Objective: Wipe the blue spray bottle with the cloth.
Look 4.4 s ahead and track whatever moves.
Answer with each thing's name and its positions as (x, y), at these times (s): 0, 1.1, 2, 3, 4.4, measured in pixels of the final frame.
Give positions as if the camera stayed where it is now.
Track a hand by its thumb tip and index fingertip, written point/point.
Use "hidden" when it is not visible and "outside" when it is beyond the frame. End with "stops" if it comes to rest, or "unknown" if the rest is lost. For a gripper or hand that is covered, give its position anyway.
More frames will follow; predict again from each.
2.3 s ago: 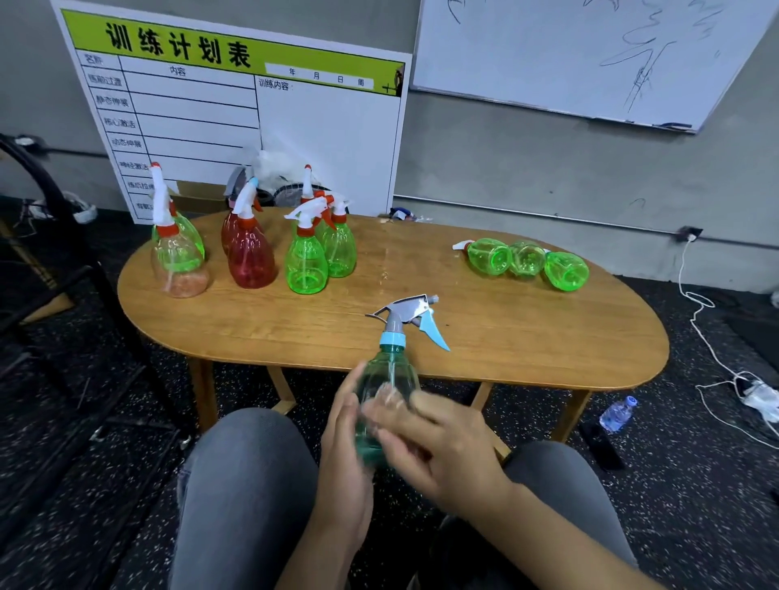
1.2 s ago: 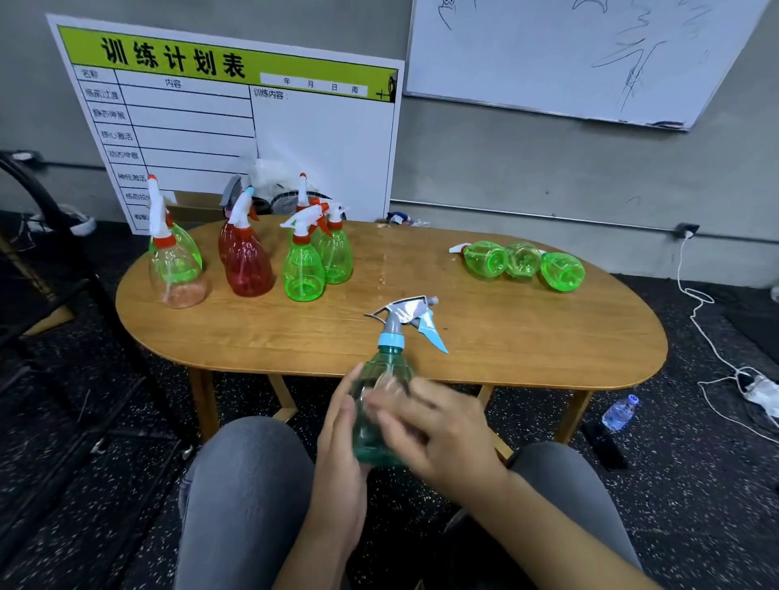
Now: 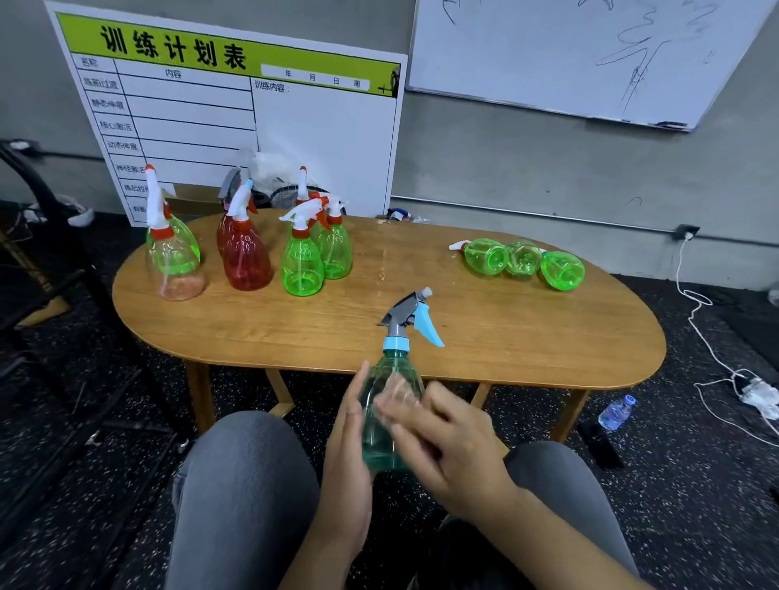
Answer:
brown patterned cloth: (400, 397) hidden (412, 365) (410, 376) (387, 399)
left hand: (359, 395)/(369, 361) (355, 389)/(380, 365) (410, 414)/(377, 361) (367, 398)/(380, 365) (349, 392)/(366, 360)
right hand: (396, 413)/(382, 391) (396, 362)/(381, 349) (417, 365)/(400, 345) (403, 374)/(385, 361) (383, 412)/(367, 396)

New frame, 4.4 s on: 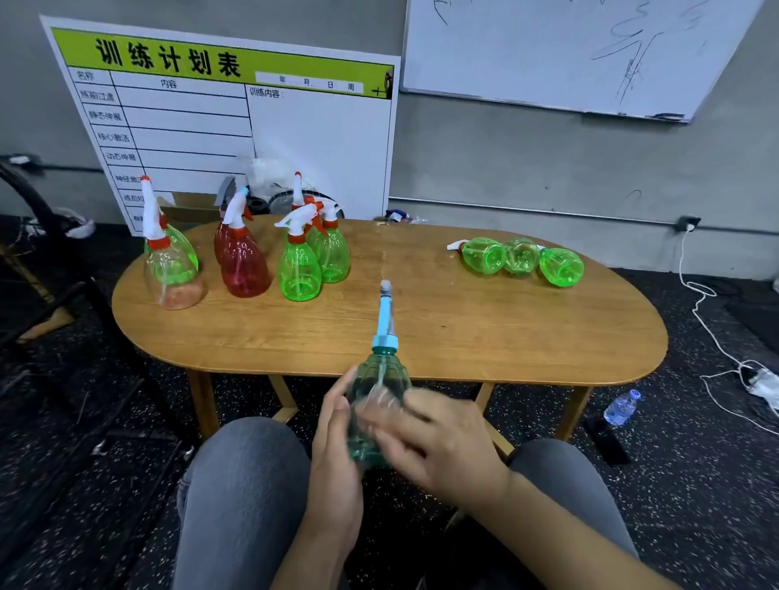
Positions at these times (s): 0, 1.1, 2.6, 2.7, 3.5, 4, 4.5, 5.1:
teal spray bottle with blue trigger: (380, 394) (398, 400) (391, 401) (391, 397) (398, 410) (403, 406) stops
brown patterned cloth: (383, 404) (384, 441) (384, 448) (384, 422) (412, 377) (440, 345) (432, 321) (435, 312)
left hand: (346, 397)/(362, 365) (364, 412)/(383, 378) (358, 407)/(375, 374) (358, 404)/(376, 372) (375, 411)/(379, 373) (416, 418)/(381, 374) (420, 434)/(382, 376) (425, 441)/(387, 379)
right hand: (379, 417)/(364, 401) (375, 461)/(362, 446) (374, 471)/(359, 451) (380, 440)/(366, 422) (404, 373)/(389, 361) (433, 343)/(426, 317) (415, 326)/(418, 312) (416, 312)/(419, 303)

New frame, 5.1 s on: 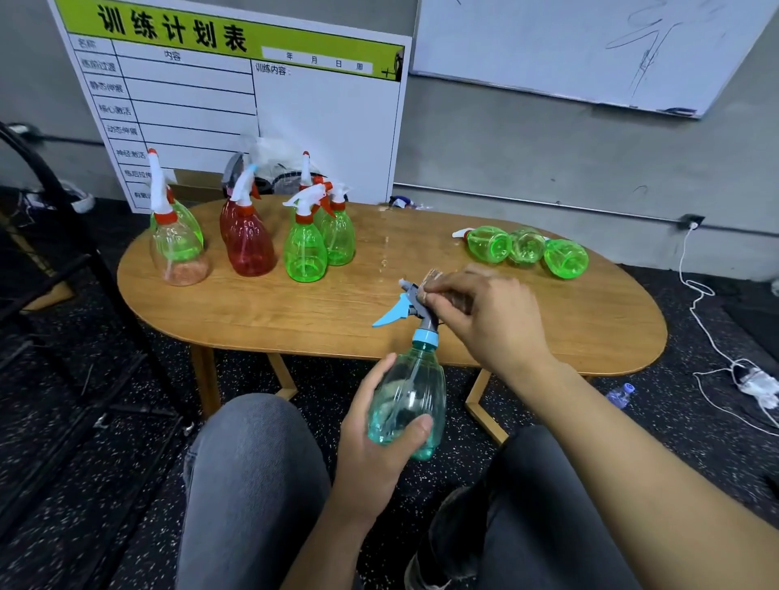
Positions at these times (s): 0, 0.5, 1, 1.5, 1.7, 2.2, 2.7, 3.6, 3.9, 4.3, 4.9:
teal spray bottle with blue trigger: (413, 388) (406, 390) (410, 389) (406, 387) (408, 387) (409, 388) (411, 386) (413, 389) (412, 391) (410, 389) (397, 372)
brown patterned cloth: (444, 294) (390, 320) (424, 300) (436, 306) (445, 303) (445, 312) (454, 287) (471, 292) (430, 281) (423, 282) (443, 410)
left hand: (430, 419)/(394, 359) (429, 418)/(391, 360) (429, 423)/(398, 361) (428, 420)/(392, 360) (426, 421)/(394, 359) (433, 420)/(395, 360) (431, 427)/(397, 358) (434, 429)/(400, 361) (428, 433)/(403, 365) (434, 425)/(397, 359) (385, 388)/(375, 349)
right hand: (426, 294)/(428, 285) (377, 329)/(376, 321) (402, 302)/(407, 294) (413, 310)/(415, 301) (424, 304)/(425, 296) (427, 314)/(426, 307) (425, 264)/(419, 255) (433, 264)/(429, 262) (400, 279)/(398, 269) (399, 280)/(397, 269) (439, 379)/(433, 364)

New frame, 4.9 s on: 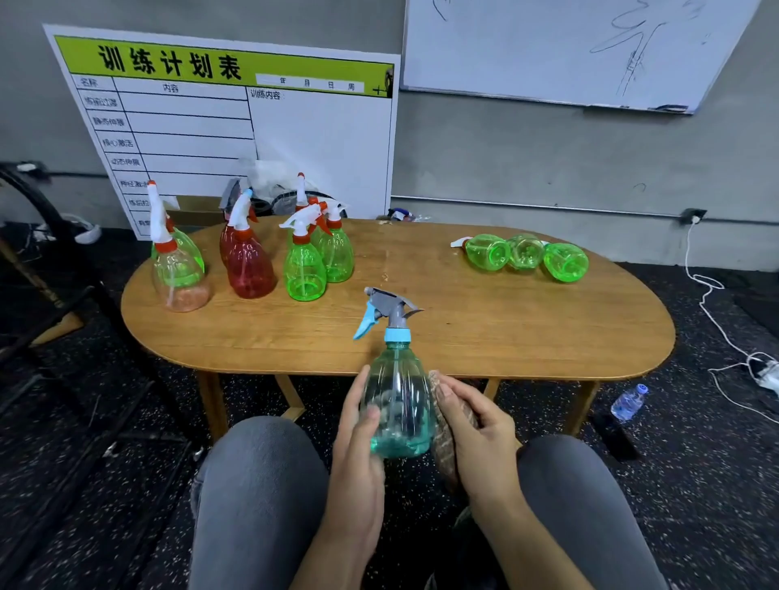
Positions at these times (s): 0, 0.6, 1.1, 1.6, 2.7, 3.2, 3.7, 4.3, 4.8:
teal spray bottle with blue trigger: (398, 389) (405, 392) (408, 397) (404, 401) (400, 404) (401, 406) (404, 406) (405, 405) (398, 403)
brown patterned cloth: (447, 426) (450, 442) (457, 439) (452, 439) (433, 320) (416, 353) (440, 330) (440, 329) (427, 343)
left hand: (386, 407)/(375, 367) (377, 399)/(389, 374) (364, 404)/(387, 378) (407, 409)/(389, 371) (422, 433)/(383, 375) (425, 430)/(384, 375) (427, 432)/(389, 377) (429, 430)/(389, 375) (425, 421)/(382, 374)
right hand: (441, 394)/(434, 379) (446, 403)/(439, 390) (451, 401)/(445, 388) (448, 406)/(442, 390) (413, 320)/(412, 307) (395, 361)/(390, 345) (418, 332)/(417, 315) (417, 330)/(416, 314) (404, 349)/(401, 333)

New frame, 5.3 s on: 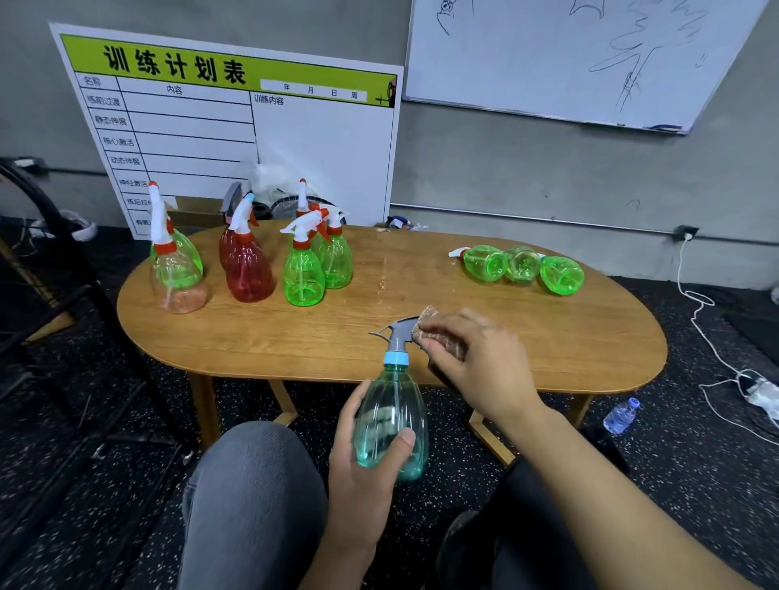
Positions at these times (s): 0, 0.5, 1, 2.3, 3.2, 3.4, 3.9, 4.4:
teal spray bottle with blue trigger: (393, 411) (392, 408) (397, 410) (396, 405) (402, 428) stops
brown patterned cloth: (439, 338) (444, 349) (480, 340) (449, 421) (453, 416) (435, 401) (420, 455) (433, 407)
left hand: (412, 430)/(374, 382) (410, 434)/(373, 379) (417, 437)/(382, 381) (418, 424)/(374, 378) (443, 464)/(386, 390) (441, 465)/(390, 391) (404, 448)/(382, 389) (438, 465)/(393, 393)
right hand: (421, 340)/(422, 323) (425, 349)/(424, 333) (461, 322)/(463, 310) (422, 408)/(417, 392) (433, 414)/(431, 399) (414, 400)/(413, 388) (398, 461)/(395, 452) (416, 403)/(412, 394)

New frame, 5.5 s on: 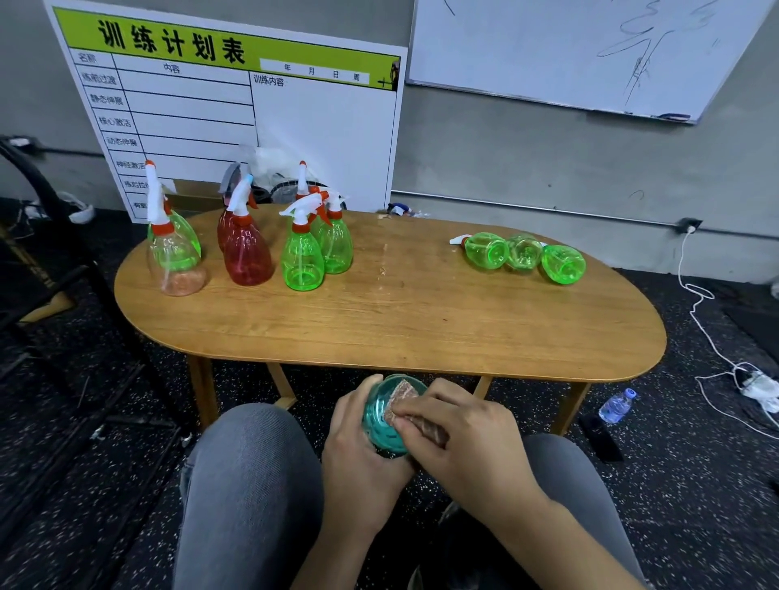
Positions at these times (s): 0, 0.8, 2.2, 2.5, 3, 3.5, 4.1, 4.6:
teal spray bottle with blue trigger: (396, 414) (399, 412) (347, 320) (316, 305) (314, 281) (315, 273) stops
brown patterned cloth: (416, 416) (449, 397) (424, 367) (401, 341) (398, 324) (409, 321) (499, 334) (518, 302)
left hand: (420, 443)/(389, 379) (441, 445)/(387, 372) (381, 357)/(330, 307) (344, 345)/(300, 296) (334, 314)/(294, 266) (337, 310)/(289, 272) (443, 326)/(412, 290) (492, 291)/(473, 252)
right hand: (401, 416)/(396, 405) (426, 393)/(424, 380) (398, 350)/(396, 343) (378, 327)/(377, 319) (381, 315)/(376, 307) (392, 311)/(391, 303) (485, 317)/(488, 310) (514, 278)/(513, 279)

